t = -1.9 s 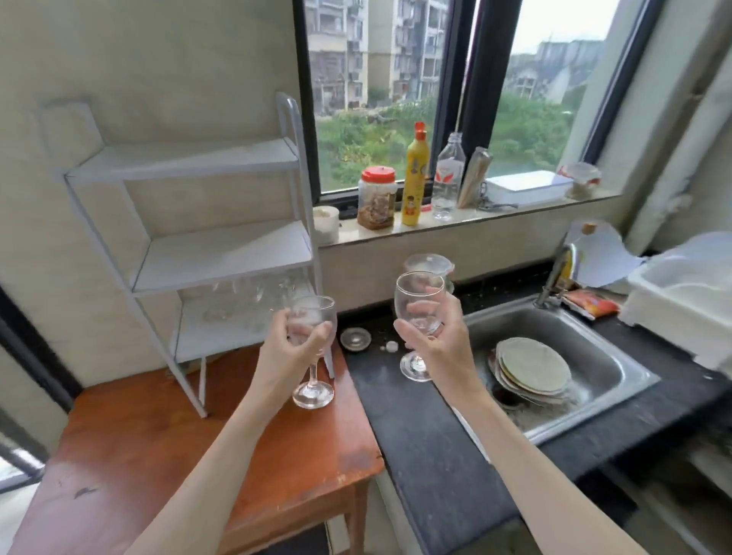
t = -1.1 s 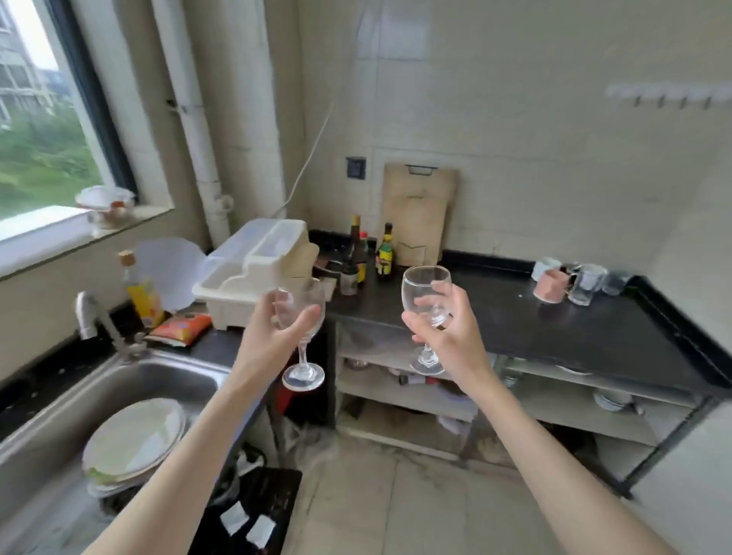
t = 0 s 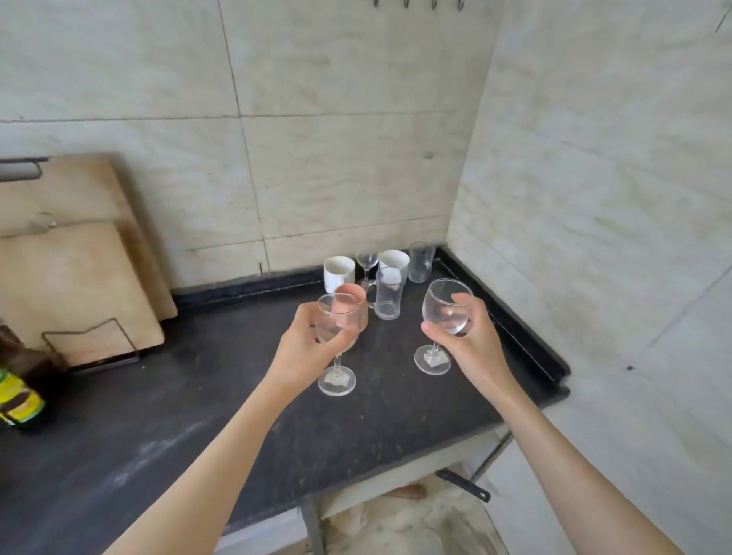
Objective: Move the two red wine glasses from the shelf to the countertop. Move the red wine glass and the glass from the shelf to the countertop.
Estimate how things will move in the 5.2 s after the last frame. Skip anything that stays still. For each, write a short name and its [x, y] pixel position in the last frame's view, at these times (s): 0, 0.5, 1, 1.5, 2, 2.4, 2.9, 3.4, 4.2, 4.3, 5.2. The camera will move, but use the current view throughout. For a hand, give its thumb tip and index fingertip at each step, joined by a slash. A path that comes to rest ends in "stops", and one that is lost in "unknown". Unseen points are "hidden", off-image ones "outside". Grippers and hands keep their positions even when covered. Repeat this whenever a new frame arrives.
clear wine glass: [337, 339] [429, 283] [424, 286] stops
clear wine glass: [443, 320] [470, 269] [454, 279] [447, 281] stops
left hand: [359, 326]/[334, 310] [441, 281]/[417, 271] [436, 288]/[418, 278] [433, 286]/[413, 275] [428, 252]/[411, 237] [343, 176]/[319, 140] unknown
right hand: [422, 322]/[447, 293] [460, 276]/[466, 259] [447, 286]/[451, 271] [439, 288]/[447, 270] [460, 246]/[464, 232] [369, 176]/[365, 135] outside unknown

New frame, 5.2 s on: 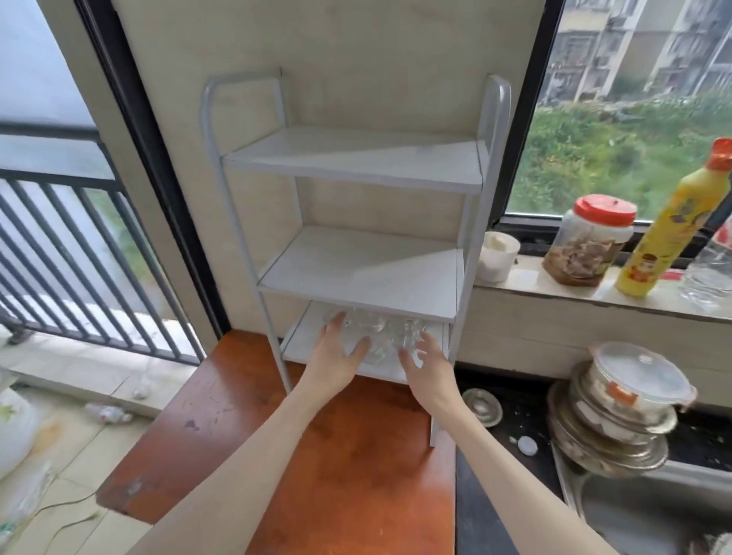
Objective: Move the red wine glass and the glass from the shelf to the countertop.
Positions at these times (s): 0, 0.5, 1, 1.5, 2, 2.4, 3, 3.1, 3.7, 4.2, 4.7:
small clear wine glass: [368, 334] [368, 332] [347, 348] [337, 467] outside hidden hidden hidden hidden hidden hidden
patterned glass mug: [409, 339] [410, 333] [399, 343] [423, 475] hidden hidden hidden hidden hidden hidden hidden
left hand: [371, 334]/[347, 308] [383, 322]/[359, 312] [370, 340]/[339, 324] [361, 461]/[333, 413] outside unknown
right hand: [400, 345]/[421, 327] [404, 321]/[393, 331] [405, 345]/[391, 356] [441, 492]/[421, 515] unknown

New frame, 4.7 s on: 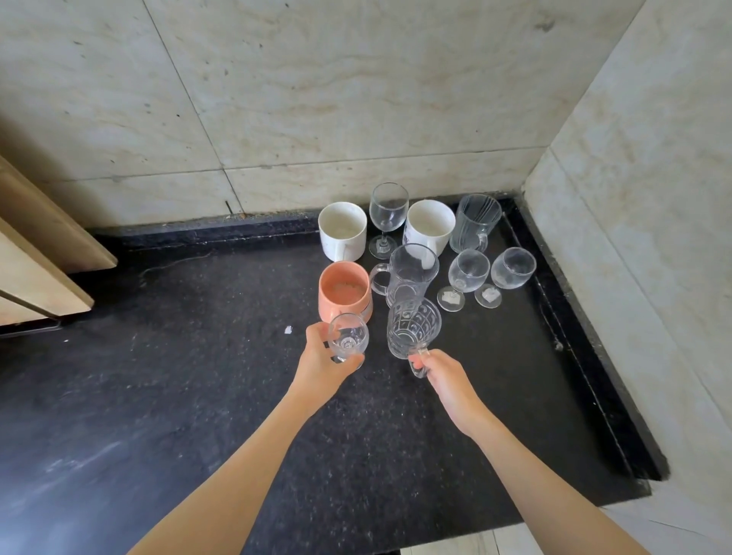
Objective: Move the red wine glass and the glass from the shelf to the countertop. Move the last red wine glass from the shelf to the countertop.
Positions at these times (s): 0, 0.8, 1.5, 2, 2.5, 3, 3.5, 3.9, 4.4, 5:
left hand: [362, 356]/[331, 325] [340, 353]/[316, 315] unknown
right hand: [414, 360]/[410, 368] [453, 341]/[447, 345] unknown

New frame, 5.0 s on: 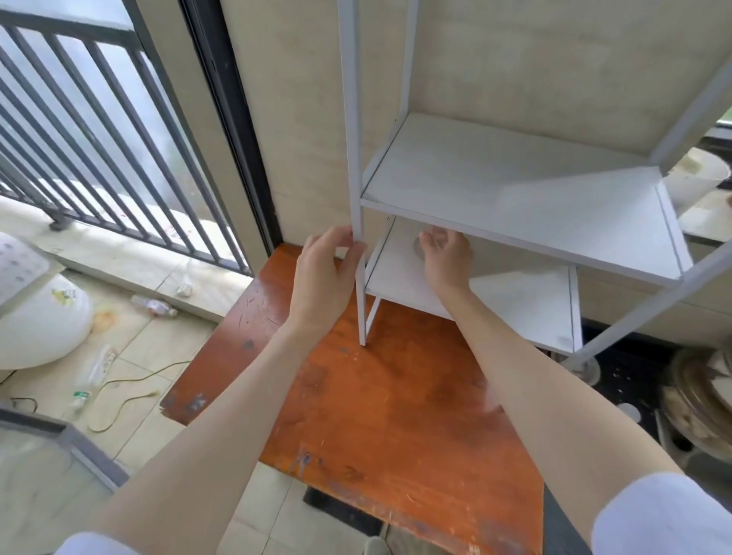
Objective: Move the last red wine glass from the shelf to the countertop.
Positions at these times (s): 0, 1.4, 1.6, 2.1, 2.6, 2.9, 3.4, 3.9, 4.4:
right hand: [427, 231]/[430, 234] outside unknown

